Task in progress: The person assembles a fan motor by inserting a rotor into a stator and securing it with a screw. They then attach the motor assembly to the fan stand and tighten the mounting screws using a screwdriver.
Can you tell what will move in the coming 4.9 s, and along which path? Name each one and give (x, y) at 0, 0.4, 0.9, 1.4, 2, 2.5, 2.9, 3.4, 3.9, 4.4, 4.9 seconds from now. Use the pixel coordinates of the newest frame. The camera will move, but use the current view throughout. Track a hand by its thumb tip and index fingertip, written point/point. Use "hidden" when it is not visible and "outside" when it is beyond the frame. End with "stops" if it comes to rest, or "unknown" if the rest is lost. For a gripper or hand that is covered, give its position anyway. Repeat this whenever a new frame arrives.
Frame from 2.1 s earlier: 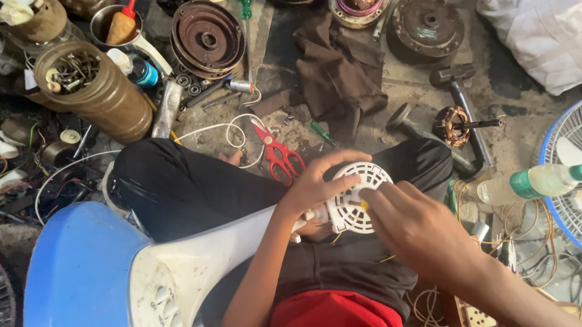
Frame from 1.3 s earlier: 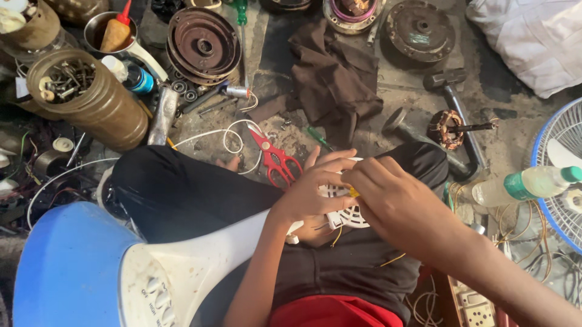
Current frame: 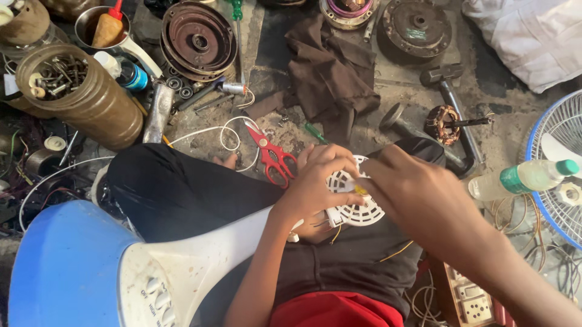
white round slotted motor cover: (355, 192) (357, 194) (359, 194) (357, 192) (358, 193) (365, 193) (373, 189) (394, 179) (389, 117) (333, 90) (347, 78)
yellow screwdriver: (361, 190) (364, 188) (410, 246) (358, 242) stops
left hand: (359, 204)/(352, 183) (360, 208)/(350, 189) (348, 175)/(340, 171) (347, 173)/(343, 170) (347, 173)/(345, 171) (349, 170)/(348, 172) (352, 172)/(353, 170) (327, 153)/(340, 160) (337, 174)/(332, 173) (339, 179)/(336, 178) (339, 178)/(337, 178)
right hand: (361, 185)/(366, 170) (373, 189)/(381, 177) (439, 239)/(434, 228) (381, 213)/(377, 213) (383, 212)/(378, 214) (393, 210)/(387, 211) (404, 207)/(400, 206) (435, 204)/(425, 193) (410, 140)/(406, 139) (333, 118)/(326, 104) (345, 111)/(340, 98)

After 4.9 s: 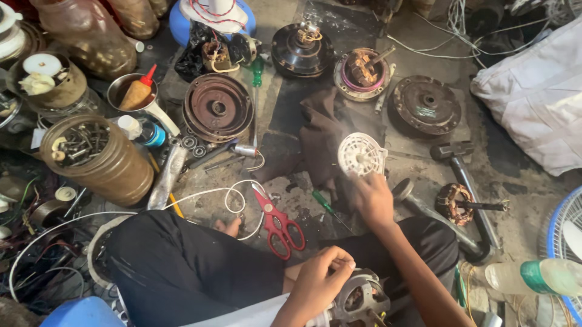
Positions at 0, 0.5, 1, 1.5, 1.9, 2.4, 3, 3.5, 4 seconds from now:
white round slotted motor cover: (361, 156) (443, 193) (416, 191) (387, 141) (376, 140) (361, 148) (377, 154) (378, 162) (359, 141)
right hand: (359, 187)/(354, 175) (466, 222)/(464, 215) (438, 222)/(436, 212) (385, 177)/(391, 168) (372, 175)/(373, 164) (374, 171)/(376, 158) (397, 169)/(403, 164) (398, 170)/(404, 166) (365, 167)/(365, 165)

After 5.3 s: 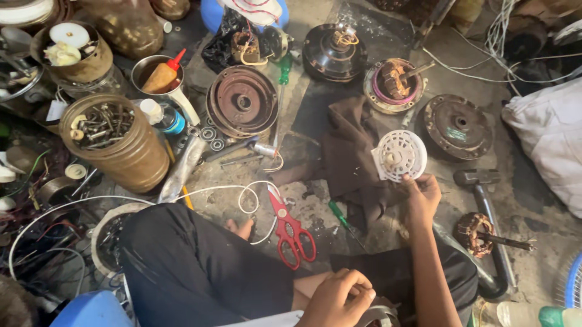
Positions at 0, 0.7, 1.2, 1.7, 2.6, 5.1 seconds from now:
white round slotted motor cover: (400, 155) (377, 159) (373, 162) (461, 191) outside hidden
grey metal fan motor with shaft: (380, 317) (384, 317) (382, 320) (374, 323) (363, 293) hidden
left hand: (372, 294)/(366, 292) (374, 298)/(368, 295) (374, 297)/(368, 293) (373, 304)/(371, 289) (378, 314)/(374, 306) (444, 312)/(447, 303)
right hand: (407, 177)/(413, 178) (389, 181)/(390, 175) (385, 187)/(385, 175) (468, 217)/(470, 213) outside outside

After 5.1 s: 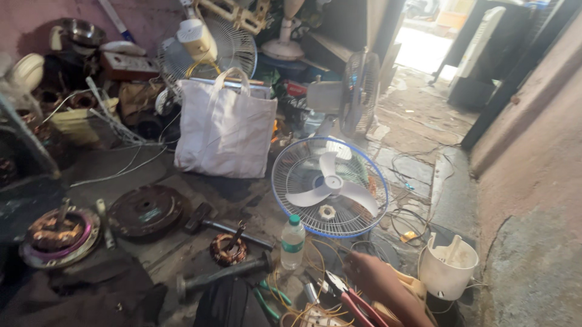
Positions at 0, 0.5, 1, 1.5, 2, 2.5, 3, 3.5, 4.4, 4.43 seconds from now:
left hand: outside/(239, 324) outside outside outside outside outside outside outside outside outside
right hand: (347, 270)/(347, 262) (281, 308)/(274, 290) outside outside outside outside outside outside outside outside

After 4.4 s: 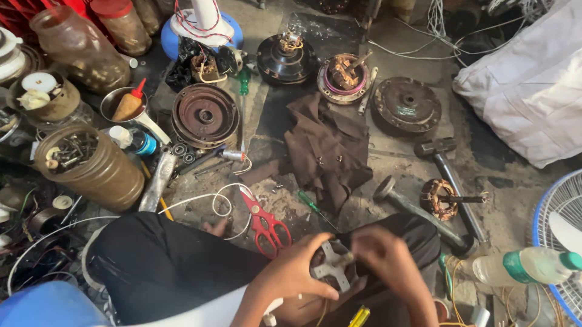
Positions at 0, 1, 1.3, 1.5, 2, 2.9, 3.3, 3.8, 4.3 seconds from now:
blue and white fan stand: (114, 318) outside outside stops
left hand: (332, 294)/(331, 236) (330, 296)/(320, 233) (330, 300)/(323, 234) (330, 302)/(323, 235) (322, 301)/(318, 229) (319, 300)/(317, 234) stops
right hand: (355, 247)/(356, 228) (358, 256)/(350, 248) (358, 257)/(359, 231) (358, 256)/(359, 231) (352, 260)/(348, 241) (360, 258)/(352, 245) (359, 258)/(353, 230) (359, 258)/(353, 234) (358, 260)/(352, 245)

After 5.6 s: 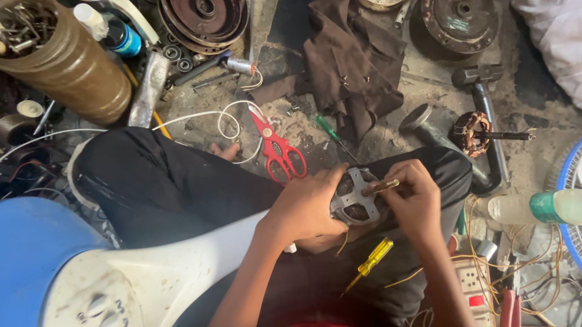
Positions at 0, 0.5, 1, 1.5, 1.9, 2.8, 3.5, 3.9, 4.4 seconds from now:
small metal screw: (366, 79) (366, 79) (366, 79) (366, 79) (366, 102) (363, 176) (362, 182) stops
left hand: (339, 228)/(341, 162) (342, 230)/(342, 163) (341, 228)/(342, 163) (336, 226)/(337, 165) (341, 219)/(339, 164) (341, 237)/(343, 169) stops
right hand: (377, 185)/(390, 183) (381, 192)/(388, 183) (382, 195)/(392, 184) (382, 199)/(389, 191) (368, 72)/(371, 66) (374, 181)/(371, 160) (370, 188)/(374, 172) (368, 187)/(371, 171) (366, 191)/(363, 177)

